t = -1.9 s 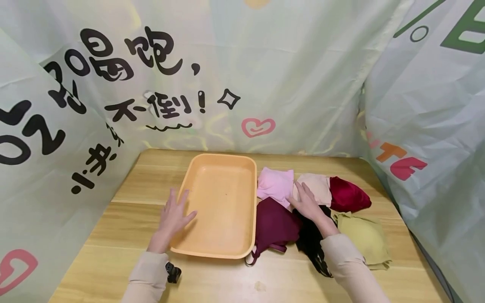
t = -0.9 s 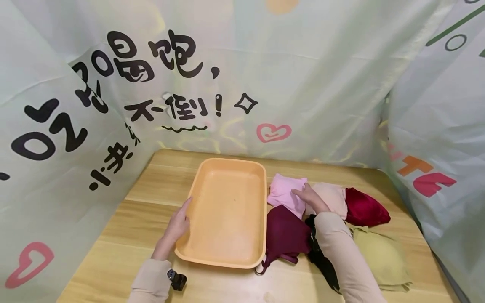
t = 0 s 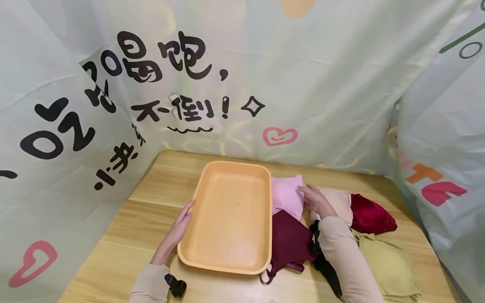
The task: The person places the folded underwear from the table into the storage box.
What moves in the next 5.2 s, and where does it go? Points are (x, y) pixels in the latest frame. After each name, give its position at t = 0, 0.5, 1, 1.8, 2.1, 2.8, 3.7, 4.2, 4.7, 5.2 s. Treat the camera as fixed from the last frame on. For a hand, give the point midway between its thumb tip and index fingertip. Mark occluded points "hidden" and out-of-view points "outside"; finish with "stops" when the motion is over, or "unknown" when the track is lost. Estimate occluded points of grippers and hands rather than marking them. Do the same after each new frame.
folded pink underwear: (287, 194) (288, 193) (291, 194) (303, 186) (298, 185) (276, 185) (258, 190) (254, 192) (252, 193) (247, 193)
right hand: (308, 187) (293, 192) (298, 190) (317, 180) (312, 178) (291, 179) (272, 182) (267, 184) (258, 186) (256, 182)

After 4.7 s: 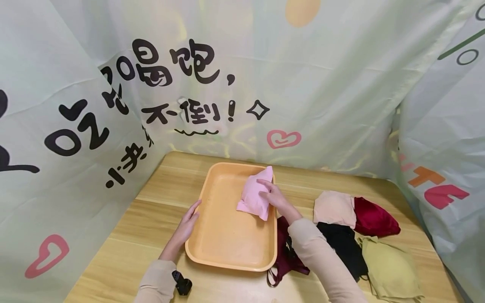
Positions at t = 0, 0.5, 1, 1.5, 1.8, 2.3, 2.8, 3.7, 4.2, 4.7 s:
plum bra with straps: (285, 249) (285, 249) (285, 249) (285, 249) (285, 249) (285, 249) (285, 249) (285, 249) (285, 249) (306, 250)
right hand: (262, 187) (260, 183) (264, 180) (268, 181) (275, 183) (278, 192) (285, 200) (295, 217) (295, 228) (296, 230)

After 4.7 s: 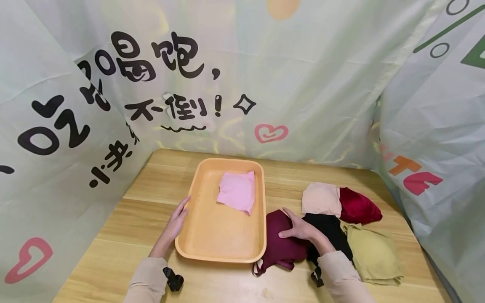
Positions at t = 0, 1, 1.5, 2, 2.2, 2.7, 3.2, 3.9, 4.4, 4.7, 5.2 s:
plum bra with straps: (284, 237) (286, 245) (297, 240) (309, 221) (308, 214) (284, 209) (265, 206) (247, 216) (242, 223) (236, 227) (233, 232)
right hand: (285, 222) (296, 230) (312, 228) (330, 209) (330, 204) (308, 200) (288, 199) (266, 210) (257, 216) (250, 220) (249, 225)

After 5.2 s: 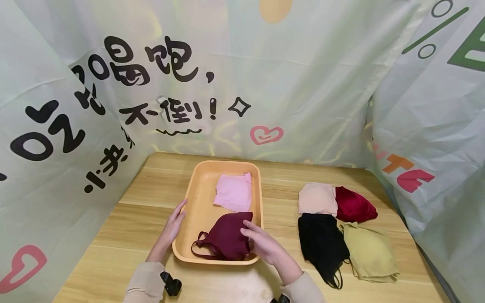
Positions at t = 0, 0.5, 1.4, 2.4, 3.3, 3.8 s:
right hand: (246, 227) (252, 227) (258, 222) (271, 216) (300, 203) (316, 196)

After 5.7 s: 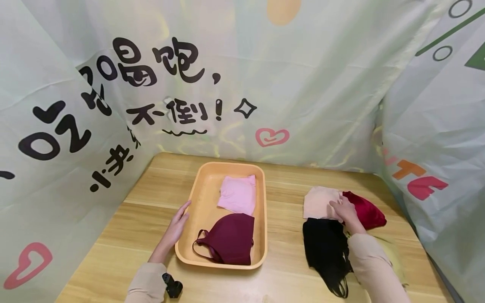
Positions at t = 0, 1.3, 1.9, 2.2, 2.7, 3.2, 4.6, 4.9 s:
folded beige bra: (321, 204) (315, 203) (314, 201) (311, 198) (305, 193) (297, 189) (257, 186) (253, 186)
right hand: (342, 199) (336, 198) (331, 193) (329, 189) (323, 184) (316, 181) (273, 177) (268, 177)

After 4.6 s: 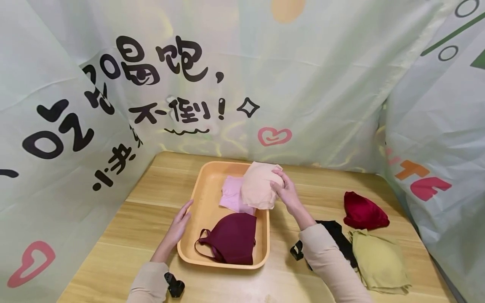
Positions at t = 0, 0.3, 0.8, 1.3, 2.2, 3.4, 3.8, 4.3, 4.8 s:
folded beige bra: (260, 186) (256, 186) (251, 187) (246, 190) (242, 192) stops
right hand: (276, 177) (271, 177) (266, 178) (260, 180) (256, 180) (268, 193) (272, 199) (276, 206) (289, 210)

